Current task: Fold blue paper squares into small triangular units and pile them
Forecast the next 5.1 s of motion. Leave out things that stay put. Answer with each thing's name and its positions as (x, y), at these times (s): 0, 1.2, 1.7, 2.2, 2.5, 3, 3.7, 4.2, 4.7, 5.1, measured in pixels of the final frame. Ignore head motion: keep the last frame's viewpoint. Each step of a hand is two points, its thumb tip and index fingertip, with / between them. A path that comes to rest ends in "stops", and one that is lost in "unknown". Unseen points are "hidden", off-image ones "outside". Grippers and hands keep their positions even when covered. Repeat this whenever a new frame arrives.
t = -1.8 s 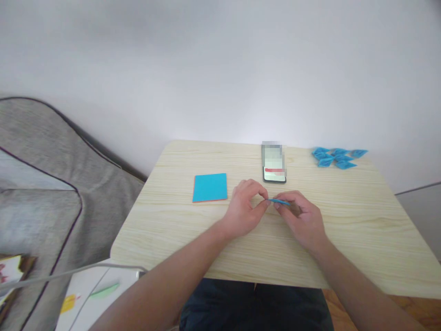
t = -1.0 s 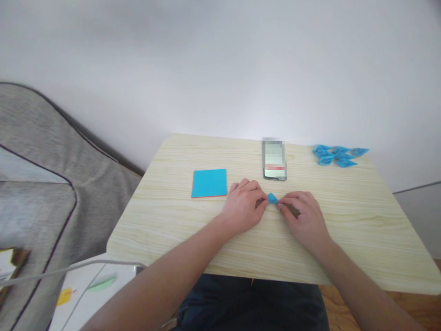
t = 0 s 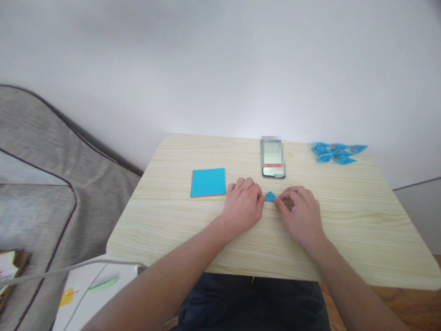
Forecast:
folded blue paper unit: (270, 197) (271, 202) (272, 202) (272, 202) (273, 202) (271, 202) (265, 180) (269, 177) (269, 180) (272, 177)
left hand: (265, 197)/(260, 198) (265, 206)/(274, 201) (269, 209)/(273, 200) (268, 208)/(272, 200) (268, 209)/(269, 197) (265, 209)/(271, 199) (263, 183)/(265, 178) (270, 168)/(268, 169) stops
right hand: (277, 199)/(280, 201) (280, 200)/(280, 199) (285, 196)/(282, 197) (281, 198)/(281, 198) (282, 199)/(280, 198) (286, 198)/(282, 197) (271, 180)/(269, 176) (273, 180)/(274, 171) (273, 183)/(273, 173) (273, 178)/(273, 173)

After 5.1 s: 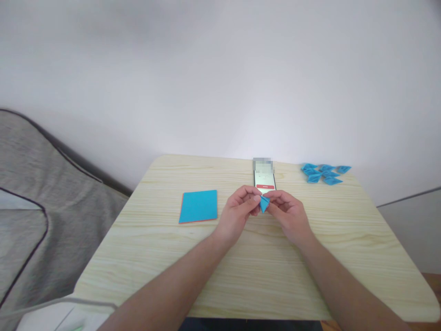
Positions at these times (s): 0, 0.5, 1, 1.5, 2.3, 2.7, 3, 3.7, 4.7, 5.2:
folded blue paper unit: (264, 203) (266, 202) (263, 201) (262, 210) (261, 210) (261, 210) (260, 209) (258, 211) (256, 210) (255, 208)
left hand: (262, 197)/(260, 196) (268, 202)/(263, 199) (262, 203)/(261, 203) (258, 210)/(262, 209) (256, 212)/(259, 212) (253, 209)/(259, 209) (253, 209)/(258, 209) (251, 211)/(258, 211) (251, 213)/(255, 210) (250, 212)/(254, 210)
right hand: (265, 204)/(265, 198) (267, 202)/(266, 200) (266, 205)/(265, 200) (267, 211)/(264, 209) (268, 212)/(265, 212) (270, 210)/(263, 212) (264, 214)/(260, 209) (262, 216)/(259, 212) (259, 214)/(254, 210) (259, 214)/(255, 212)

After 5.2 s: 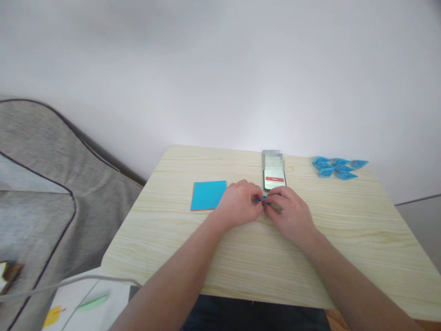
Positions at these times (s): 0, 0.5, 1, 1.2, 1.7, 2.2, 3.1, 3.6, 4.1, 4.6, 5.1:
folded blue paper unit: (264, 200) (263, 202) (270, 195) stops
left hand: (259, 203)/(263, 201) (257, 204)/(262, 204) (261, 200)/(268, 199) (262, 201)/(270, 201) (268, 198)/(272, 190) (266, 196)/(268, 194) (266, 196)/(267, 192) (265, 196)/(267, 194) (267, 197)/(271, 195) stops
right hand: (268, 205)/(264, 203) (266, 203)/(264, 203) (275, 197)/(274, 197) (275, 196)/(276, 189) (272, 196)/(274, 196) (272, 196)/(273, 194) (271, 195)/(271, 194) (271, 196)/(271, 195) (274, 196)/(275, 196) (275, 197)/(278, 195) (274, 196)/(276, 191)

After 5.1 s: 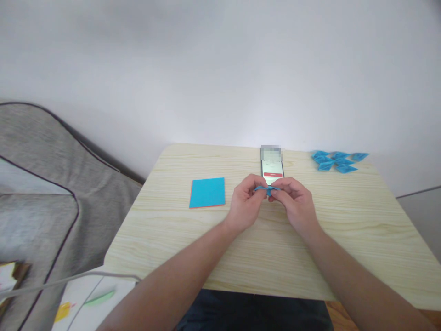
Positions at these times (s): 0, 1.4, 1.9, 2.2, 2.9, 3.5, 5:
folded blue paper unit: (268, 189) (272, 188) (272, 189) (273, 188) (272, 188) (272, 185) (270, 180)
left hand: (266, 191)/(268, 189) (271, 188)/(269, 186) (271, 187)/(269, 190) (269, 186)/(269, 191) (269, 186)/(269, 190) (265, 182)/(261, 192) (258, 176)/(257, 185)
right hand: (271, 191)/(273, 186) (275, 188)/(275, 185) (276, 187)/(276, 185) (277, 187)/(276, 185) (275, 188)/(275, 189) (281, 182)/(280, 191) (284, 181)/(281, 188)

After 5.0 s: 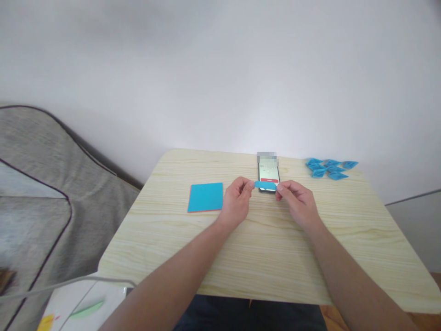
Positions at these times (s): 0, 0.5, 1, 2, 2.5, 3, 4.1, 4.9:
folded blue paper unit: (266, 186) (265, 187) (264, 195) (263, 211) (260, 208) (258, 210) (278, 210) (353, 172)
left hand: (255, 181)/(254, 190) (259, 189)/(260, 182) (257, 193)/(260, 193) (255, 200)/(261, 201) (256, 210)/(258, 209) (252, 209)/(258, 208) (261, 206)/(263, 204) (263, 210)/(266, 213)
right hand: (279, 186)/(277, 193) (279, 186)/(278, 194) (269, 196)/(271, 193) (270, 213)/(265, 213) (266, 211)/(266, 210) (262, 211)/(260, 210) (282, 209)/(280, 211) (354, 172)/(351, 170)

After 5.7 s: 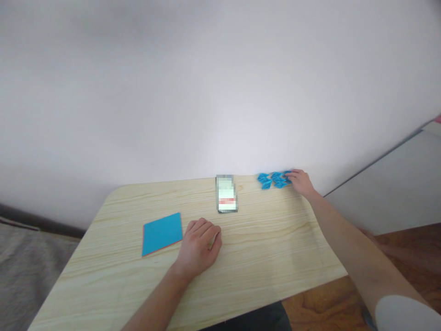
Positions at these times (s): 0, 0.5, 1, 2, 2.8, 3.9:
blue paper square: (162, 233) (162, 233) (164, 234) (220, 245) (232, 253) (227, 246)
left hand: (219, 235)/(222, 237) (173, 241)/(173, 227) (171, 245)/(169, 236) (213, 266)/(219, 261) (223, 271)/(227, 271) (217, 267)/(223, 255)
right hand: (291, 176)/(285, 176) (278, 183)/(274, 179) (197, 238)/(190, 237) (240, 247)/(234, 239) (247, 264)/(242, 259) (233, 245)/(236, 244)

